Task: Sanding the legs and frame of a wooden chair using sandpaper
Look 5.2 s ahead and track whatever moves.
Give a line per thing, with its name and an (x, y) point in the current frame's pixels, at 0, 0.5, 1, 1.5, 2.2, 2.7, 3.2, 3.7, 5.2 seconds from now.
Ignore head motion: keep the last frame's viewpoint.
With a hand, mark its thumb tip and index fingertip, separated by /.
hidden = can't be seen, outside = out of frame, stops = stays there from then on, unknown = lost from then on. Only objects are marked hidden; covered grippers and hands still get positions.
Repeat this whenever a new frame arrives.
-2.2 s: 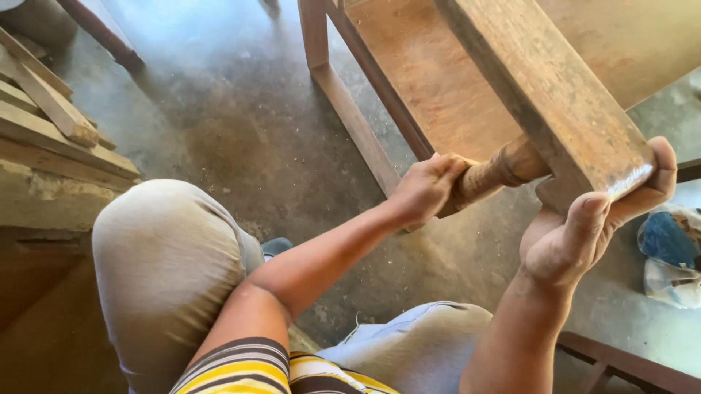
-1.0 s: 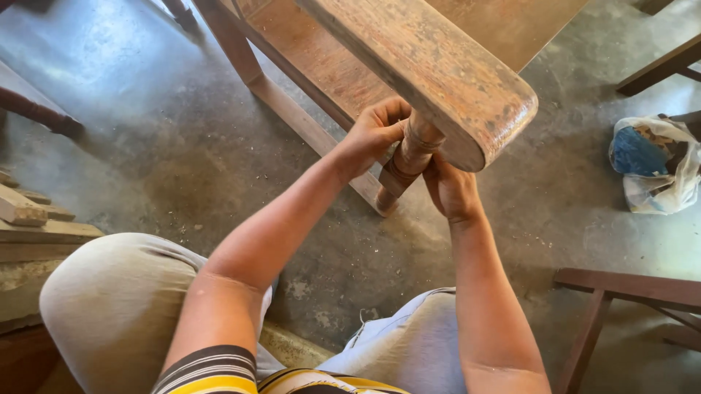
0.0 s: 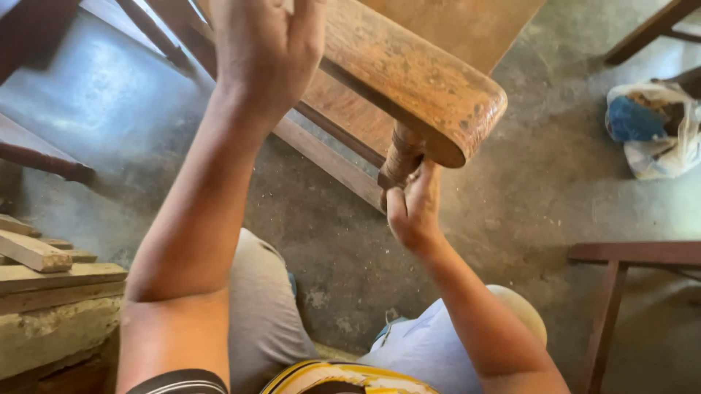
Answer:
small folded piece of sandpaper: (415, 173) (417, 175) (420, 169) (412, 175) (432, 176) (422, 174) (411, 173) (417, 170) (395, 137)
right hand: (398, 195)/(413, 147) (403, 195)/(413, 155) (398, 192)/(419, 147) (394, 198)/(419, 156) (401, 201)/(417, 155) (392, 196)/(428, 157) (376, 201)/(416, 169) (396, 200)/(430, 164) (436, 118)/(393, 138)

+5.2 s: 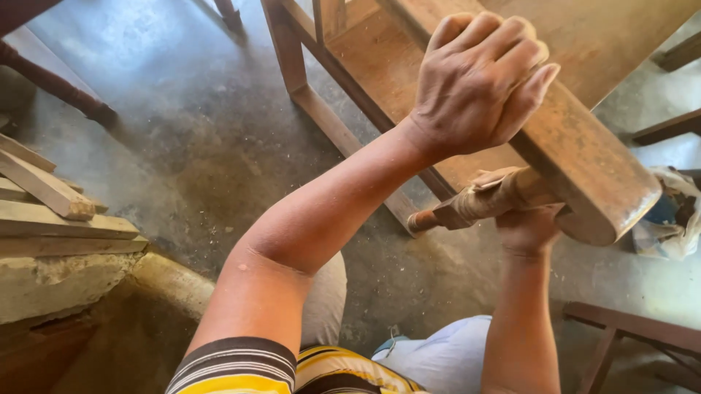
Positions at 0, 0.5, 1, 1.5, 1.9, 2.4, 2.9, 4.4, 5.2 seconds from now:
small folded piece of sandpaper: (489, 182) (476, 185) (508, 195) (504, 199) (499, 214) (510, 213) (521, 220) (518, 214) (492, 218)
left hand: (550, 65)/(538, 62) (542, 91)/(543, 75) (503, 203)/(524, 186) (496, 207)/(519, 198) (515, 199)/(529, 207) (514, 207)/(534, 197) (508, 225)/(527, 202) (508, 245)/(525, 217) (483, 243)/(502, 216)
right hand: (546, 180)/(484, 181) (569, 179)/(522, 147) (578, 200)/(565, 168) (559, 211)/(567, 194) (562, 219)/(570, 198) (556, 214)/(556, 198) (538, 204)/(541, 202) (542, 219)/(550, 203) (545, 214)/(564, 211)

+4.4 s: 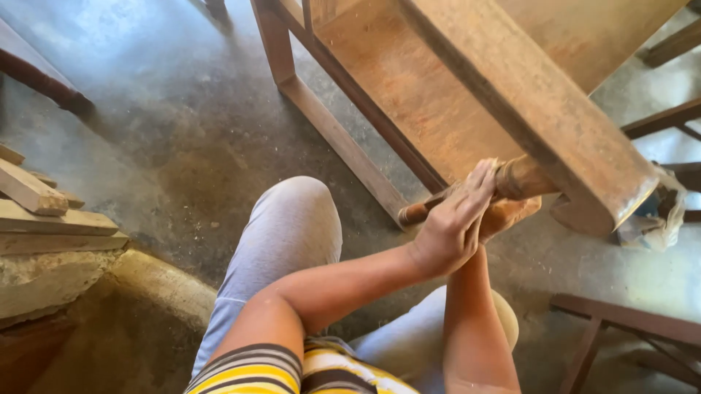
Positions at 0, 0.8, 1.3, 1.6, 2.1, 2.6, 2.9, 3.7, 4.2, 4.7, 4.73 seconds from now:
small folded piece of sandpaper: (493, 175) (469, 181) (490, 168) (507, 167) (501, 171) (518, 160) (510, 173) (525, 165) (507, 190) (534, 193) (534, 195)
left hand: (484, 207)/(499, 177) (460, 206)/(478, 179) (487, 200)/(503, 169) (498, 197)/(515, 168) (491, 203)/(510, 175) (520, 148)/(535, 191) (514, 179)/(526, 179) (517, 168)/(548, 175) (501, 183)/(528, 165) (546, 135)/(553, 190) (551, 132)/(554, 196)
right hand: (520, 196)/(528, 181) (523, 190)/(541, 188) (519, 201)/(532, 194) (526, 190)/(538, 186) (520, 185)/(528, 178) (530, 183)/(550, 178) (530, 186)/(550, 178) (534, 183)/(544, 170) (543, 181)/(548, 169) (561, 185)/(554, 168) (554, 183)/(560, 168)

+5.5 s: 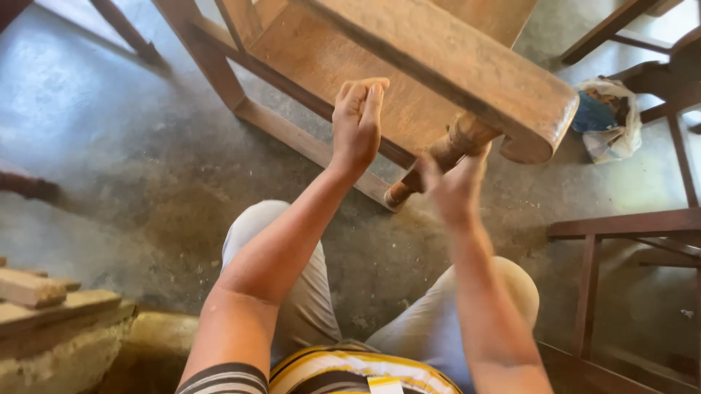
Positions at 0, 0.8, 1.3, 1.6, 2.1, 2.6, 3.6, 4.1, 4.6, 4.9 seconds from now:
small folded piece of sandpaper: hidden hidden hidden (501, 183) (485, 139) (460, 165) (481, 159) (471, 173) (487, 146) (462, 135)
left hand: (377, 90)/(386, 94) (344, 97)/(356, 100) (352, 97)/(362, 103) (355, 98)/(363, 105) (364, 103)/(370, 110) (371, 100)/(378, 106) (374, 105)/(380, 110) (374, 106)/(380, 113) (361, 104)/(366, 109) (371, 96)/(377, 102)
right hand: (414, 157)/(456, 127) (477, 127)/(504, 130) (465, 136)/(529, 150) (456, 142)/(535, 155) (464, 144)/(496, 137) (407, 151)/(492, 155) (425, 159)/(481, 159) (411, 170)/(469, 171) (501, 186)/(535, 161) (512, 147)/(475, 133)

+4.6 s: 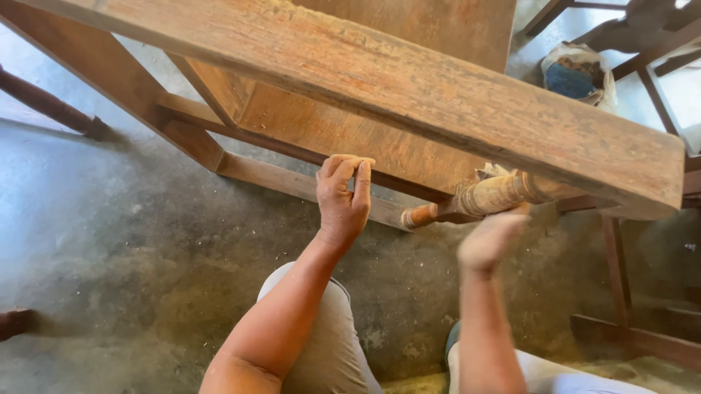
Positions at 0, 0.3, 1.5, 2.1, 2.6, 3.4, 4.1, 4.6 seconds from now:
small folded piece of sandpaper: (493, 172) (472, 170) (488, 216) (464, 173) (442, 163) (482, 183) (520, 202) (510, 206)
left hand: (365, 164)/(372, 168) (377, 156)/(384, 160) (423, 183)/(423, 185) (417, 184)/(416, 189) (425, 180)/(424, 185) (421, 182)/(421, 188) (397, 183)/(401, 187) (401, 186)/(403, 190)
right hand: (521, 215)/(542, 180) (532, 180)/(484, 166) (505, 227)/(504, 180) (523, 175)/(493, 159) (511, 192)/(468, 157) (495, 217)/(507, 183) (481, 213)/(533, 197) (457, 216)/(513, 202)

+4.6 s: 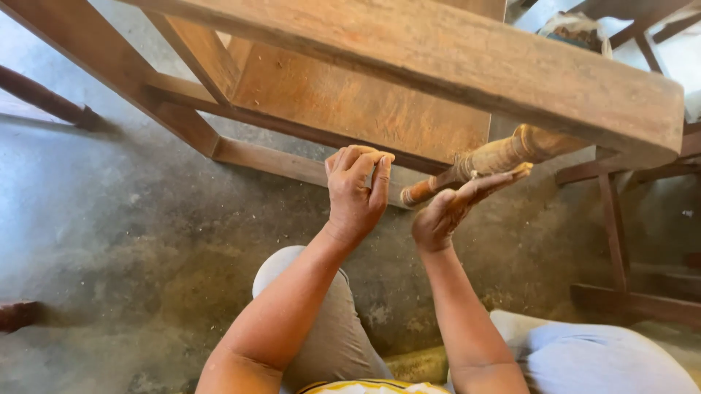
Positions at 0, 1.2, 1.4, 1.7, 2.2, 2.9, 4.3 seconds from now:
small folded piece of sandpaper: (506, 173) (445, 204) (371, 165) (459, 134) (458, 148) (434, 170) (437, 159)
left hand: (389, 156)/(392, 161) (444, 211)/(449, 204) (382, 173)/(392, 163) (442, 150)/(458, 129) (446, 175)/(460, 146) (435, 177)/(441, 164) (426, 189)/(431, 155)
right hand: (452, 187)/(510, 169) (460, 200)/(447, 202) (391, 275)/(390, 247) outside (590, 226)/(581, 213) (519, 163)/(465, 129) (532, 156)/(506, 90)

